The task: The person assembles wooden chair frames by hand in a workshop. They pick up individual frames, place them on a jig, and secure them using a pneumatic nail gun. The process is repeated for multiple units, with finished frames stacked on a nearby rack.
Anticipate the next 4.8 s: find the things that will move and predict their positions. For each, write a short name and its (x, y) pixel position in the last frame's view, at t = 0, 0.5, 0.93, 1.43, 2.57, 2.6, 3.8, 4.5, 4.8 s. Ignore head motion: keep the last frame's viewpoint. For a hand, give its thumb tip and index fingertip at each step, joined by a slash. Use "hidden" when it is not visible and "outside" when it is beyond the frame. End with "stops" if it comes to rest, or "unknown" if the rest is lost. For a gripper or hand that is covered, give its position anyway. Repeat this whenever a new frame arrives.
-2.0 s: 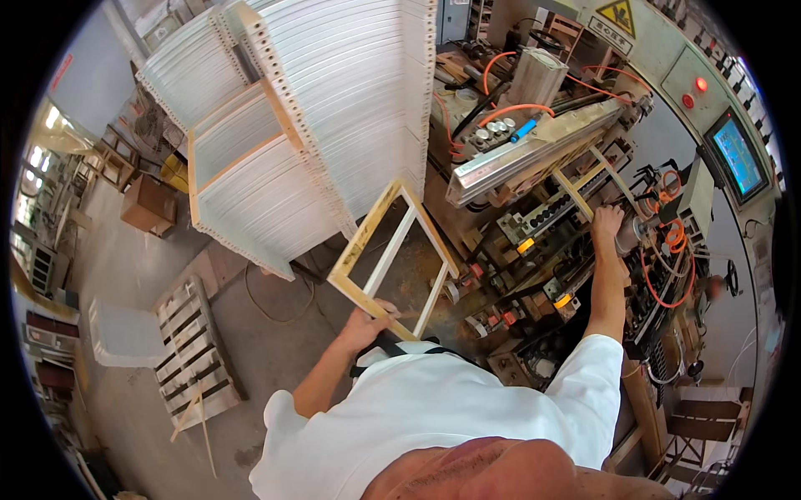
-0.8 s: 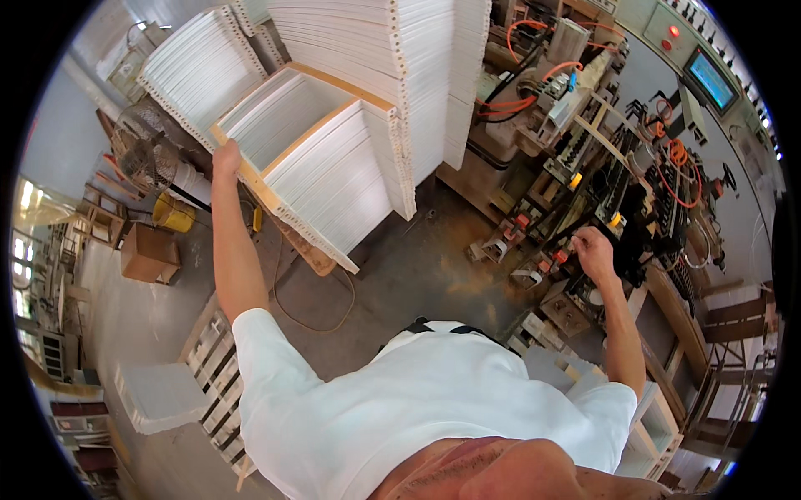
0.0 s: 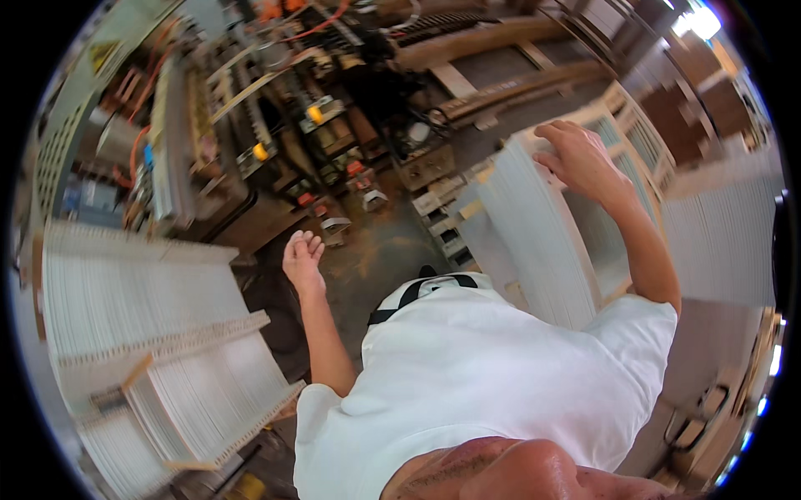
wooden chair frame: (250, 77) (250, 77) (250, 77) (255, 72) (271, 109) (273, 113) (291, 276) (305, 267) (312, 274)
wooden chair frame: (598, 219) (596, 193) (610, 143) (459, 36) (420, 33) (417, 35) (256, 126) (249, 103) (245, 85)
left hand: (297, 238)/(300, 231) (260, 143)/(263, 142) (249, 96)/(259, 102) (253, 94)/(262, 94) (275, 140)/(281, 132) (279, 145)/(284, 137) (304, 288)/(305, 287) (313, 279)/(314, 278) (318, 283)/(320, 281)
right hand: (544, 157)/(549, 142) (575, 260)/(586, 240) (617, 207)/(630, 197) (503, 118)/(506, 91) (473, 84)/(466, 63) (470, 82)/(463, 62) (300, 155)/(291, 148) (284, 127)/(280, 123) (273, 101)/(273, 100)

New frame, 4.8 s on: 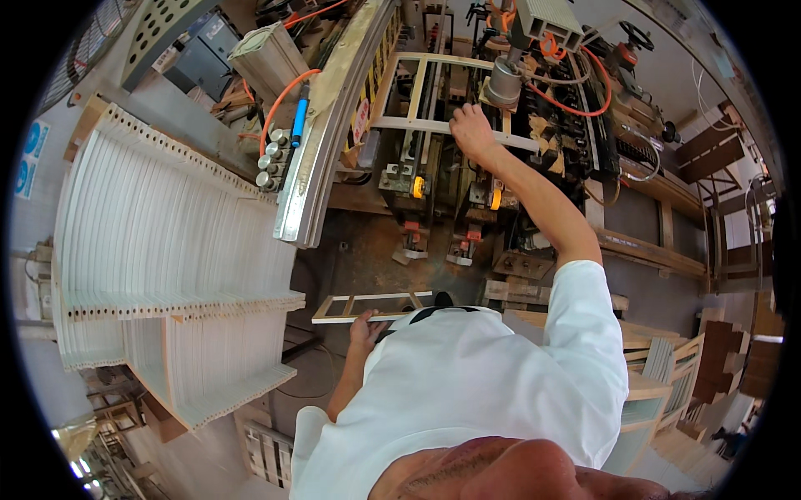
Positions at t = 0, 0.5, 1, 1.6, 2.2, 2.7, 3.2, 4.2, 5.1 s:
wooden chair frame: (373, 307) (381, 310) (385, 306) (373, 297) (307, 322) (194, 414) (169, 339) (143, 344) (148, 369)
wooden chair frame: (451, 97) (446, 75) (442, 75) (445, 76) (449, 73) stops
left hand: (370, 311)/(373, 310) (377, 313)/(381, 312) (385, 311)/(388, 309) (384, 306)/(383, 304) (349, 365)/(339, 354) (183, 470)/(178, 456) (130, 375)/(134, 376) (172, 356)/(156, 338) (436, 114)/(441, 125)
right hand: (461, 132)/(462, 130) (462, 103)/(462, 102) (464, 101)/(462, 99) (463, 98)/(462, 97) (462, 95)/(462, 91) (374, 147)/(374, 136) (394, 302)/(394, 296) (597, 327)/(600, 317) (569, 465)/(597, 456)

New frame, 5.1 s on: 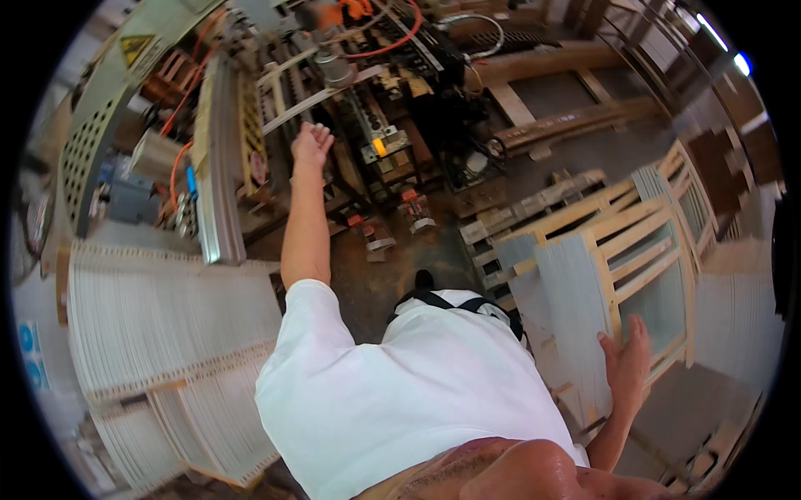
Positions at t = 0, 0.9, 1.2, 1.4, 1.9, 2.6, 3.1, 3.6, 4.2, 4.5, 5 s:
wooden chair frame: (307, 85) (320, 90) (316, 106) (323, 115) (342, 186) (344, 307) (351, 312) (363, 302) (360, 291) (350, 293) (301, 320)
wooden chair frame: (645, 281) (644, 197) (547, 114) (507, 109) (382, 129) (320, 133) (308, 92) (299, 91) (297, 90) (296, 90) (306, 81)
left hand: (305, 121)/(313, 126) (316, 103)/(322, 106) (314, 122)/(319, 121) (321, 139)/(327, 135) (358, 221)/(361, 216) (353, 310)/(356, 307) (355, 316)/(358, 314) (368, 303)/(371, 301) (370, 294)/(372, 293) (366, 293)/(367, 291) (353, 328)/(348, 326)
right hand: (615, 334)/(638, 308) (639, 283)/(652, 266) (577, 209)/(578, 177) (547, 190)/(541, 160) (424, 170)/(413, 154) (349, 162)/(343, 154) (329, 107)/(325, 104) (322, 98)/(322, 96) stops

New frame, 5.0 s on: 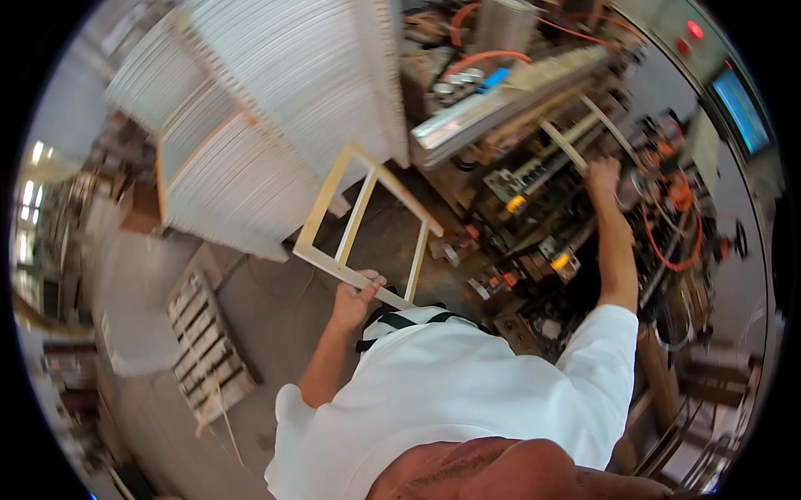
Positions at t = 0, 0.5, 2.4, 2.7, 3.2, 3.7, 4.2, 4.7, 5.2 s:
wooden chair frame: (369, 227) (179, 209) (189, 137) stops
wooden chair frame: (598, 150) (599, 141) (597, 159) (597, 159) (597, 159) (599, 160) (579, 178) (581, 174) (576, 204)
wooden chair frame: hidden hidden outside outside outside (600, 411) (610, 401) (597, 405) (601, 396)
left hand: (378, 284)/(377, 275) (123, 261)/(130, 244) (419, 253)/(415, 259) (531, 193)/(533, 195) (579, 159)/(570, 169) (579, 153)/(583, 160) (560, 180)/(564, 182) (556, 164)/(559, 165) (539, 198)/(544, 202)
right hand: (590, 173)/(594, 171) (575, 155)/(582, 146) outside outside outside (524, 463)/(551, 459) (532, 450)/(557, 446) (535, 448)/(557, 441) (547, 450)/(567, 441)

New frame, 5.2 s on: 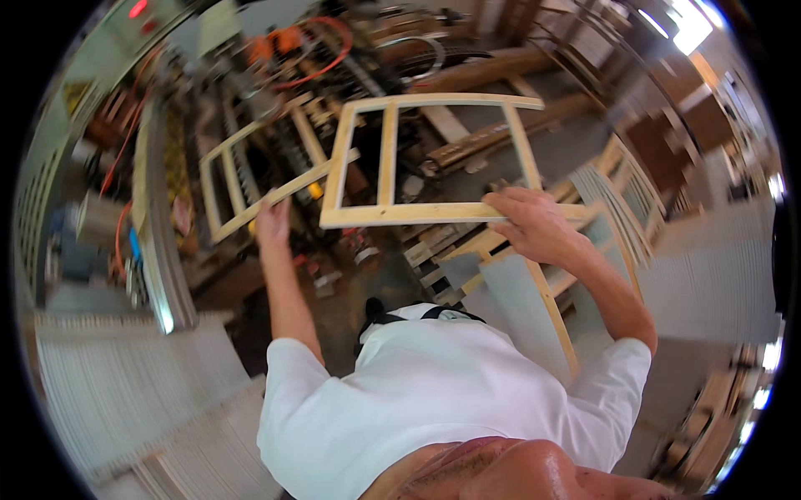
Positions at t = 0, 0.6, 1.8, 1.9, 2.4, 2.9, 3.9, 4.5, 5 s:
wooden chair frame: (269, 162) (295, 259) (305, 351) (307, 352) (315, 340) (309, 336) outside outside outside
wooden chair frame: (438, 160) (297, 193) (234, 136) (234, 129) (230, 136) (231, 134) (237, 121) stops
left hand: (263, 198)/(269, 192) (309, 308)/(312, 298) (317, 364)/(321, 361) (321, 364)/(324, 361) (326, 352)/(329, 351) (324, 346)/(327, 345) outside outside outside
right hand: (498, 226)/(490, 201) (363, 223)/(350, 209) (263, 141)/(259, 136) (260, 136)/(257, 131) (253, 135)/(251, 132) (254, 134)/(252, 132) (210, 195)/(197, 188) (295, 330)/(287, 325) (365, 324)/(354, 313)

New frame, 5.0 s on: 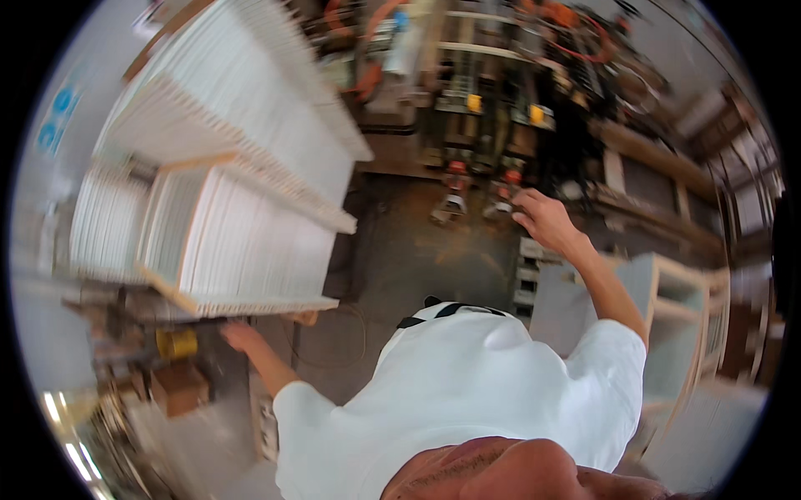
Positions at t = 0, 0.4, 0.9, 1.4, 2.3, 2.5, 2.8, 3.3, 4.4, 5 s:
wooden chair frame: (494, 35) (494, 35) (494, 35) (494, 35) (496, 46) (499, 49) (497, 65) (496, 97) (410, 206) (418, 225)
wooden chair frame: hidden (669, 347) (671, 349) (706, 291) (664, 164) (660, 159) (657, 151) (649, 134) (493, 64) (491, 33)
left hand: (238, 314)/(235, 316) (410, 287)/(410, 288) (450, 228)/(451, 229) (485, 116)/(487, 117) (490, 49)/(491, 58) (489, 55)/(491, 59) (491, 74)/(493, 77) (489, 121)/(494, 121) (408, 222)/(412, 225) (417, 239)/(419, 240)
right hand: (521, 219)/(520, 204) (636, 298)/(649, 279) (630, 368)/(639, 361) (678, 339)/(686, 334) (654, 229)/(666, 219) (653, 223)/(664, 213) (658, 217)/(667, 207) (659, 205)/(663, 189) (512, 102)/(508, 93) (506, 59)/(506, 56)

